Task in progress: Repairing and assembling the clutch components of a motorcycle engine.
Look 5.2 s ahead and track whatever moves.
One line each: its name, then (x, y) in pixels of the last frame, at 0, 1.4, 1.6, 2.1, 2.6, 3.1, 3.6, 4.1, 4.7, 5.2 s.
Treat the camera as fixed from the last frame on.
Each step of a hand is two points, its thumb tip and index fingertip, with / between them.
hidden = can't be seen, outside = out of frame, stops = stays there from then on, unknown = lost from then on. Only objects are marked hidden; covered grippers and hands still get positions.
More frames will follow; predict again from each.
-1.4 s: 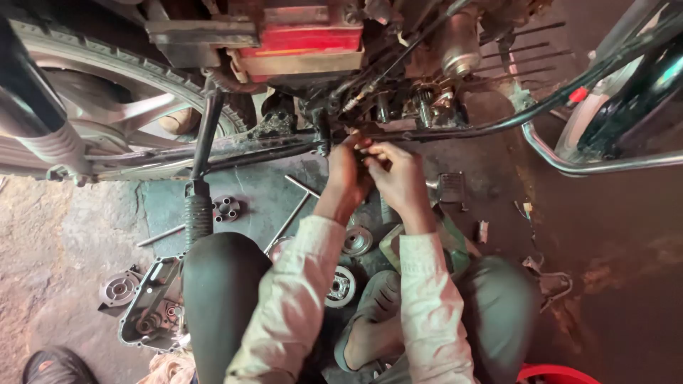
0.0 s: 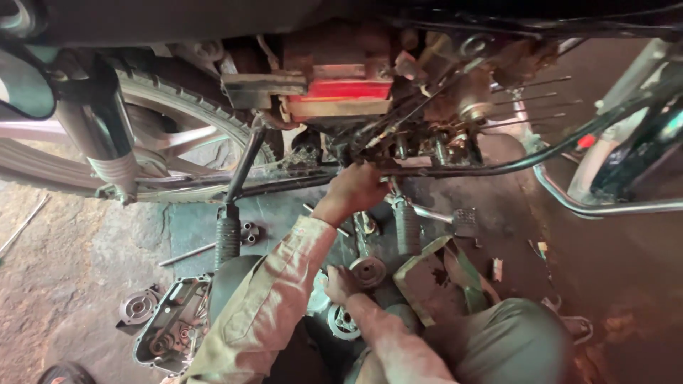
silver clutch basket with gear: (319, 294) (406, 154) (408, 152) (404, 150) (404, 149) (403, 151) (397, 152) (396, 151) stops
small metal washer: hidden hidden hidden hidden hidden hidden hidden hidden (368, 202) (367, 218)
left hand: (390, 186)/(385, 177) (382, 166)/(376, 168) (385, 167)/(378, 166) (382, 160)/(375, 156) (377, 161)/(374, 159) (374, 162)/(373, 164) (371, 167)/(369, 169) (370, 165)/(367, 168) (347, 169)/(379, 173) (323, 190)/(378, 181)
right hand: (323, 280)/(329, 275) (426, 155)/(429, 157) (422, 154)/(432, 151) (416, 157)/(418, 155) (421, 152)/(417, 154) (416, 150)/(410, 158) (413, 151)/(406, 161) (412, 150)/(403, 166) (418, 188)/(420, 189) (373, 224)/(377, 221)

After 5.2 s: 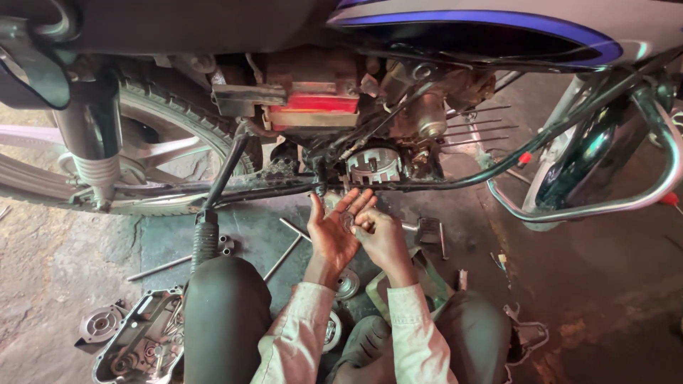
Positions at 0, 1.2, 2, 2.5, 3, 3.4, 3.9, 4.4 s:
left hand: (309, 195)/(358, 189) (331, 198)/(350, 204) (368, 171)/(368, 165) stops
right hand: (353, 228)/(358, 225) (349, 222)/(344, 209) (378, 175)/(377, 170) stops

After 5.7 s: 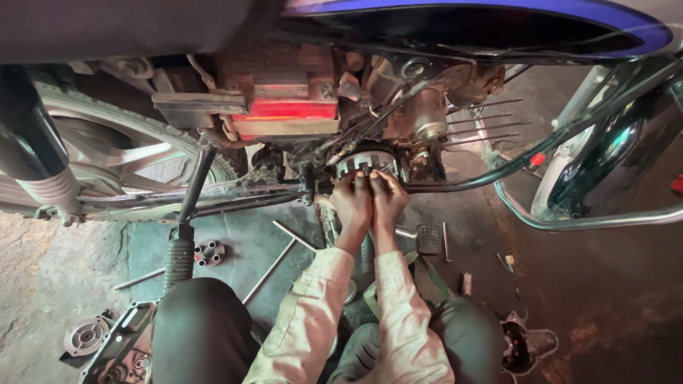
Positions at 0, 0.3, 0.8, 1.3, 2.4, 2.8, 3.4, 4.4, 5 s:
left hand: (359, 173)/(357, 171) (360, 168)/(362, 173) (359, 167)/(363, 168) (355, 173)/(358, 170) (346, 201)/(353, 199) (360, 185)/(358, 175) (363, 180)/(362, 174) (366, 182)/(368, 177) (360, 181)/(366, 178)
right hand: (374, 174)/(375, 169) (372, 174)/(373, 165) (372, 175)/(372, 163) (375, 178)/(375, 166) (371, 194)/(371, 191) (375, 173)/(376, 170) (376, 175)/(374, 171) (377, 180)/(373, 170) (375, 183)/(372, 171)

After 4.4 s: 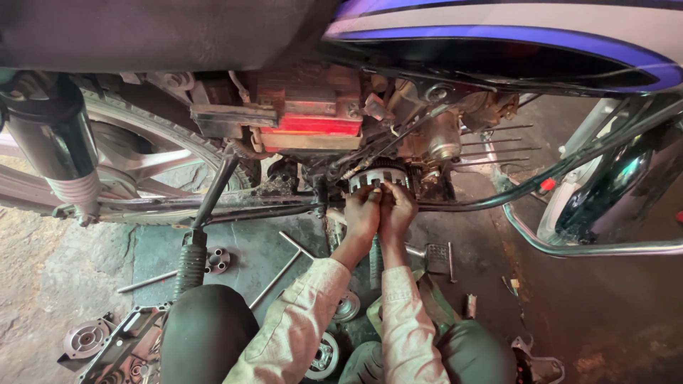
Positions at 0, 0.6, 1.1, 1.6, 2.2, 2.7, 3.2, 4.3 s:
thin metal retaining ring: hidden hidden hidden (356, 228) (357, 237) (358, 246) hidden (373, 208)
left hand: (377, 191)/(379, 186) (371, 189)/(377, 187) (371, 191)/(376, 186) (326, 204)/(357, 202) (359, 235)/(357, 204) (357, 257)/(360, 205) (358, 229)/(365, 213) (364, 207)/(363, 201)
right hand: (388, 189)/(385, 179) (386, 192)/(383, 181) (387, 189)/(388, 180) (387, 214)/(387, 210) (361, 246)/(363, 239) (370, 247)/(356, 238) (367, 249)/(364, 246) (379, 211)/(380, 203)

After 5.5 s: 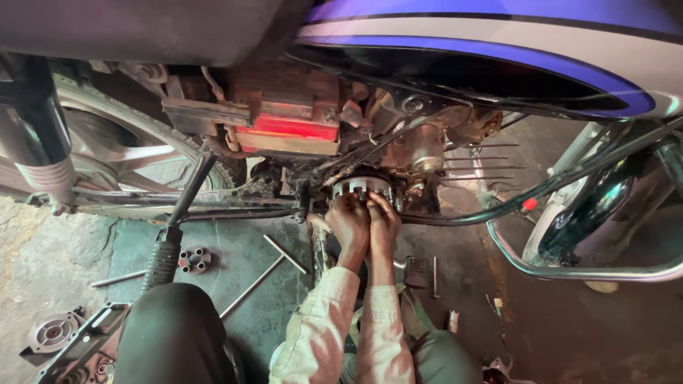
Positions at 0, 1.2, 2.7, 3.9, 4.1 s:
right hand: (370, 203)/(371, 193) (370, 206)/(372, 191) (371, 234)/(366, 214) (376, 204)/(376, 202) (377, 210)/(377, 205)

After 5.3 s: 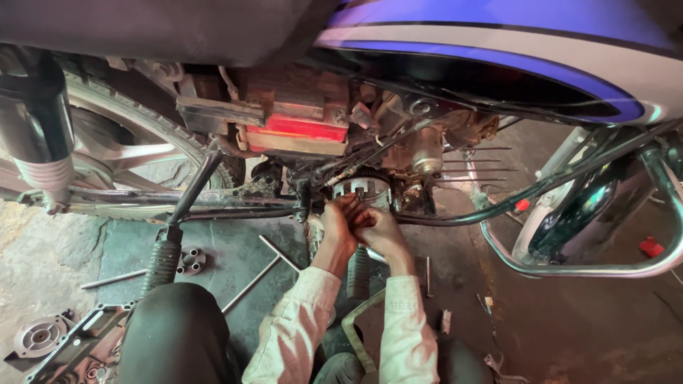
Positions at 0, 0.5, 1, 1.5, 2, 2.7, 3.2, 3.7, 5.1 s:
left hand: (347, 198)/(354, 193) (345, 197)/(352, 194) (346, 198)/(353, 196) (348, 198)/(353, 194) (349, 200)/(356, 195) (348, 206)/(355, 195) (348, 204)/(355, 197) (350, 205)/(347, 194) (360, 224)/(355, 201)
right hand: (355, 234)/(355, 225) (360, 202)/(366, 198) (361, 195)/(365, 197) (363, 197)/(366, 196) (361, 196)/(365, 195) (362, 194)/(368, 195) (364, 194)/(366, 193) (360, 190)/(357, 193) (366, 197)/(363, 201)

